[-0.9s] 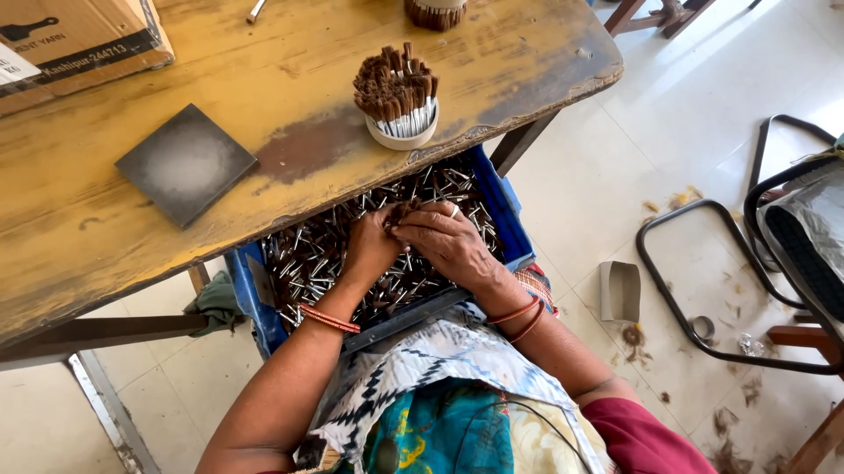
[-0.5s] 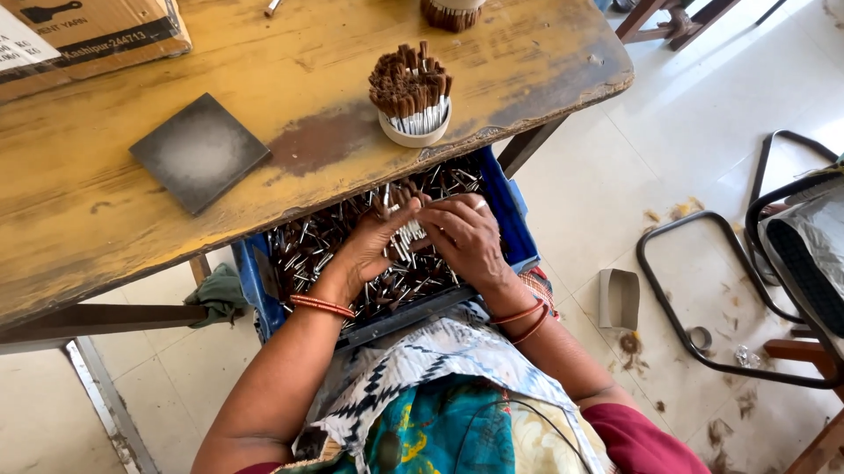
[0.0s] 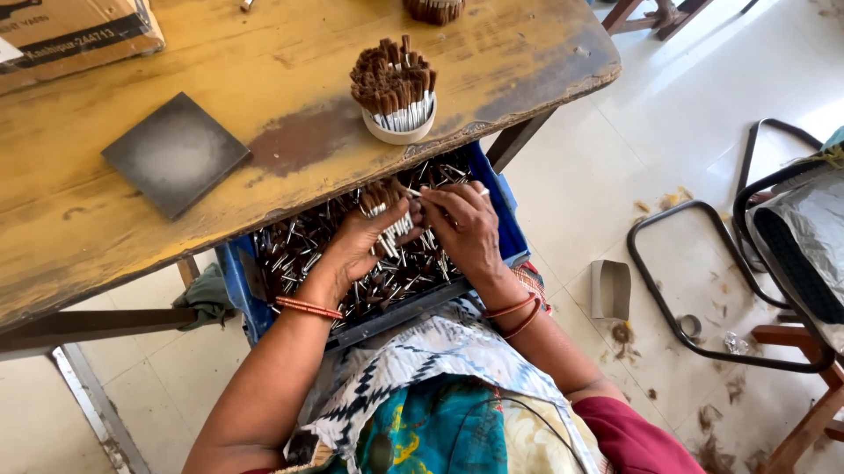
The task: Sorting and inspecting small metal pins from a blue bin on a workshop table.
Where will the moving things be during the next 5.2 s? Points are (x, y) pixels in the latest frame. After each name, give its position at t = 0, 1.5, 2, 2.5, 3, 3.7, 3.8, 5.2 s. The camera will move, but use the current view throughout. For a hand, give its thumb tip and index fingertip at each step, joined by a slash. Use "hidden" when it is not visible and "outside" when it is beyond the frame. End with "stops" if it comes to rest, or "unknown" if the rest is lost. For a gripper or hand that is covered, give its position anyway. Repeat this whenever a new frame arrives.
bundle of metal pins with brown bristles: (389, 219) (374, 217) (392, 232) (391, 226) (389, 215) (383, 213) (391, 220) (415, 222)
left hand: (406, 210)/(407, 201) (383, 200)/(393, 201) (404, 219)/(406, 204) (403, 217)/(410, 210) (395, 200)/(397, 197) (392, 203)/(399, 196) (399, 207)/(406, 199) (425, 237)/(411, 193)
right hand: (422, 209)/(421, 193) (400, 256)/(372, 242) (388, 262)/(380, 210) (394, 255)/(383, 196) (414, 226)/(402, 212) (402, 247)/(390, 237) (411, 232)/(406, 221) (415, 223)/(410, 209)

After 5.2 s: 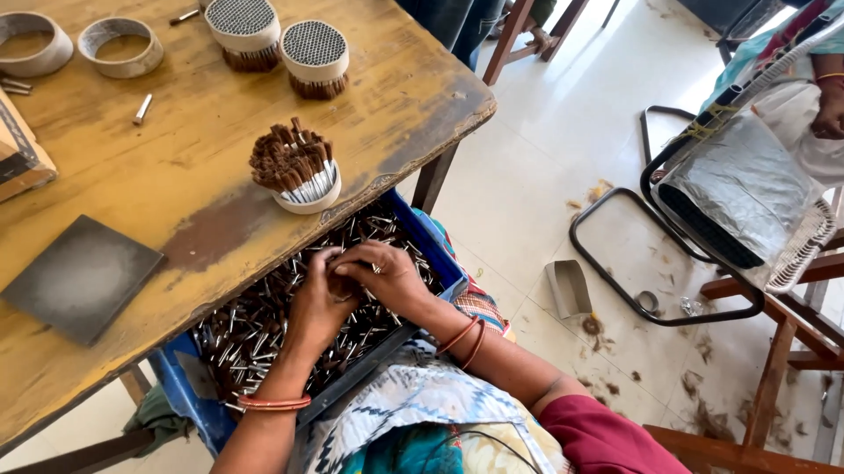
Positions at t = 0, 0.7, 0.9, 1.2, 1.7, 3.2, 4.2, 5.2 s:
bundle of metal pins with brown bristles: (342, 280) (311, 278) (318, 295) (324, 295) (320, 281) (230, 188) (232, 201) (197, 191)
left hand: (357, 292)/(334, 253) (332, 274)/(332, 257) (336, 282)/(338, 265) (345, 298)/(349, 275) (343, 294)/(332, 265) (247, 177)/(258, 177) (283, 208)/(231, 144) (231, 179)/(231, 175)
right hand: (338, 282)/(331, 270) (344, 268)/(342, 259) (317, 315)/(308, 272) (320, 327)/(293, 266) (342, 316)/(323, 252) (289, 193)/(273, 178) (252, 202)/(228, 174) (266, 170)/(258, 162)

